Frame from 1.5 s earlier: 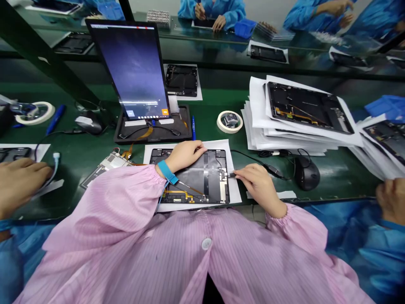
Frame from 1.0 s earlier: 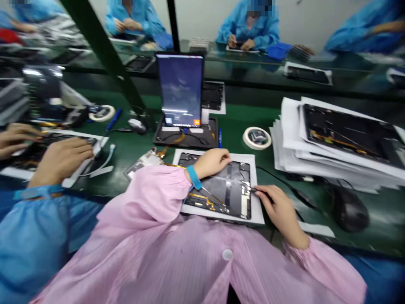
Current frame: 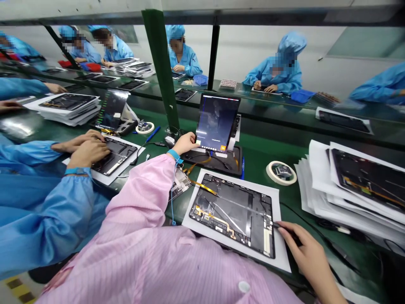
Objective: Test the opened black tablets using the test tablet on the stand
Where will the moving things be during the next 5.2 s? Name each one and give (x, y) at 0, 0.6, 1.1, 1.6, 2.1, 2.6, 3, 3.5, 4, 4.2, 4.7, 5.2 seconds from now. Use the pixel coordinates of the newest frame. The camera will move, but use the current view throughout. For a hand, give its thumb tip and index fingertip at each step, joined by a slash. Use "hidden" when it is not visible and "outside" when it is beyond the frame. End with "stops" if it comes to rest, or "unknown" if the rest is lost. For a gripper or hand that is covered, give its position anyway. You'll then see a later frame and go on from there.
black charging cable: (277, 225) (277, 224) (277, 225) (277, 227) (276, 226) (280, 226) (282, 212) (329, 222) (284, 244) hidden hidden hidden
black USB adapter cable: (329, 243) (329, 243) (329, 243) (329, 243) (329, 243) (329, 243) hidden hidden hidden hidden (331, 263) (329, 263)
left hand: (198, 145)/(195, 141) (203, 129)/(199, 128) (216, 125)/(201, 113) (255, 173)/(255, 171) (221, 142)/(219, 128) (256, 191)/(246, 190) (258, 191)/(250, 191) (252, 191)/(243, 194) stops
right hand: (280, 231)/(278, 226) (280, 231)/(278, 225) (280, 231)/(277, 225) (278, 233)/(273, 226) (277, 230)/(271, 224) (282, 234)/(275, 227) (282, 211)/(275, 191) (325, 225)/(326, 207) (277, 241)/(273, 222) (292, 243)/(281, 223) (280, 227)/(280, 233) (274, 221)/(276, 227)

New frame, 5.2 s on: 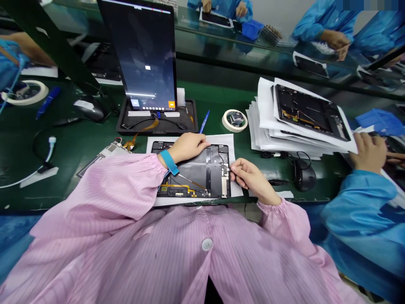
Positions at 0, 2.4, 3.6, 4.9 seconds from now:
opened black tablet on white paper: (192, 171) (195, 176) (194, 174) (198, 177)
black USB adapter cable: (270, 182) (268, 183) (264, 168) (269, 167)

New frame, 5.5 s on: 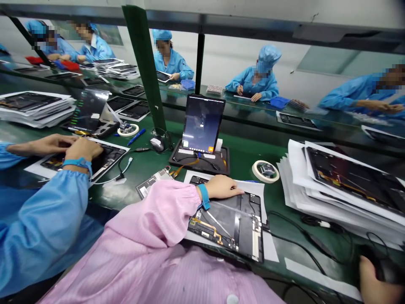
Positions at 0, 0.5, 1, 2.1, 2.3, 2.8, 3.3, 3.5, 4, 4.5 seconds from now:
opened black tablet on white paper: (226, 220) (227, 219) (226, 218) (216, 213) stops
blue pen: (249, 181) (249, 181) (249, 181) (249, 181) (235, 179) (294, 203) (285, 215) (281, 217) (287, 210) (241, 170)
orange flex cable: hidden hidden hidden (191, 191) (191, 191) (191, 191) hidden hidden hidden (202, 198)
left hand: (245, 193)/(232, 194) (245, 193)/(232, 194) (245, 193)/(231, 194) (182, 135)/(179, 131) (177, 140)/(174, 136) (186, 144)/(181, 141) (210, 195)/(202, 189) (210, 201)/(202, 194) (212, 202)/(200, 196) (201, 197)/(200, 200)

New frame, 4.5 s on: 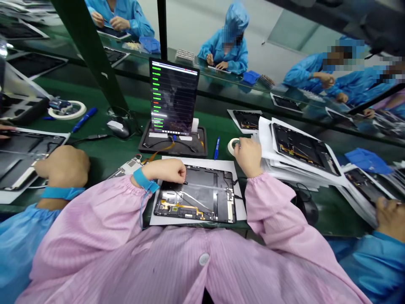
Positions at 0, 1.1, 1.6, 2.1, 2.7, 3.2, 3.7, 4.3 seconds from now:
opened black tablet on white paper: (196, 194) (194, 191) (245, 113) (201, 106) stops
opened black tablet on white paper: (247, 121) (247, 121) (247, 121) (238, 115) (232, 111) (243, 63) (200, 184) (249, 174)
orange flex cable: (182, 182) (168, 142) (159, 140) (168, 140) (169, 143) hidden hidden (162, 143)
left hand: (181, 182)/(180, 184) (182, 140)/(179, 143) (165, 123)/(166, 125) (176, 130)/(176, 135) (179, 132)/(178, 136) (180, 135)/(178, 137) (169, 130)/(168, 132) (166, 123)/(167, 145)
right hand: (236, 145)/(235, 141) (198, 163)/(203, 166) (246, 110)/(241, 115) unknown

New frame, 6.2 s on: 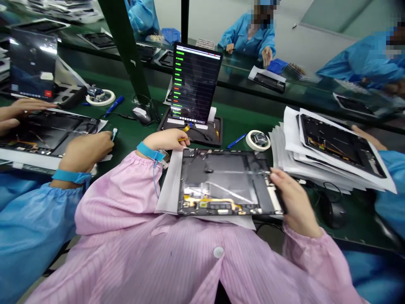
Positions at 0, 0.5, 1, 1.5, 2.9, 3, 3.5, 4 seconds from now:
opened black tablet on white paper: hidden (206, 186) (214, 181) stops
orange flex cable: (183, 139) (183, 143) (190, 138) (195, 165) (196, 169) (196, 170) (193, 165) (196, 167)
left hand: (184, 150)/(189, 147) (186, 152)/(187, 151) (199, 142)/(198, 145) (198, 163)/(198, 167) (199, 169)/(199, 171) (200, 169)/(199, 171) (208, 151)/(209, 145) (214, 125)/(214, 114)

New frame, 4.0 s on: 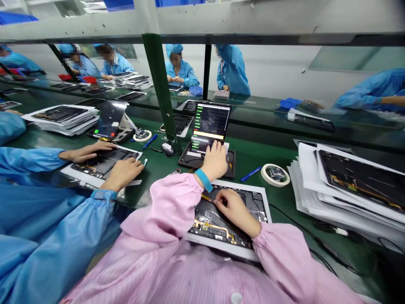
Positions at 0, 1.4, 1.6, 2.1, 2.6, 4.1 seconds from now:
opened black tablet on white paper: (227, 216) (229, 221) (230, 222) (231, 223) (228, 221) (227, 219)
black charging cable: hidden (273, 227) (275, 229) (271, 227) (281, 226) (269, 225)
left hand: (225, 160)/(225, 150) (246, 195)/(242, 196) (248, 194)/(244, 197) (248, 194)/(244, 196) (246, 194)/(243, 197) (188, 142)/(191, 136)
right hand: (215, 201)/(216, 203) (276, 229)/(271, 226) (276, 231)/(272, 228) (274, 233)/(268, 228) (282, 229)/(279, 219) (273, 230)/(269, 226)

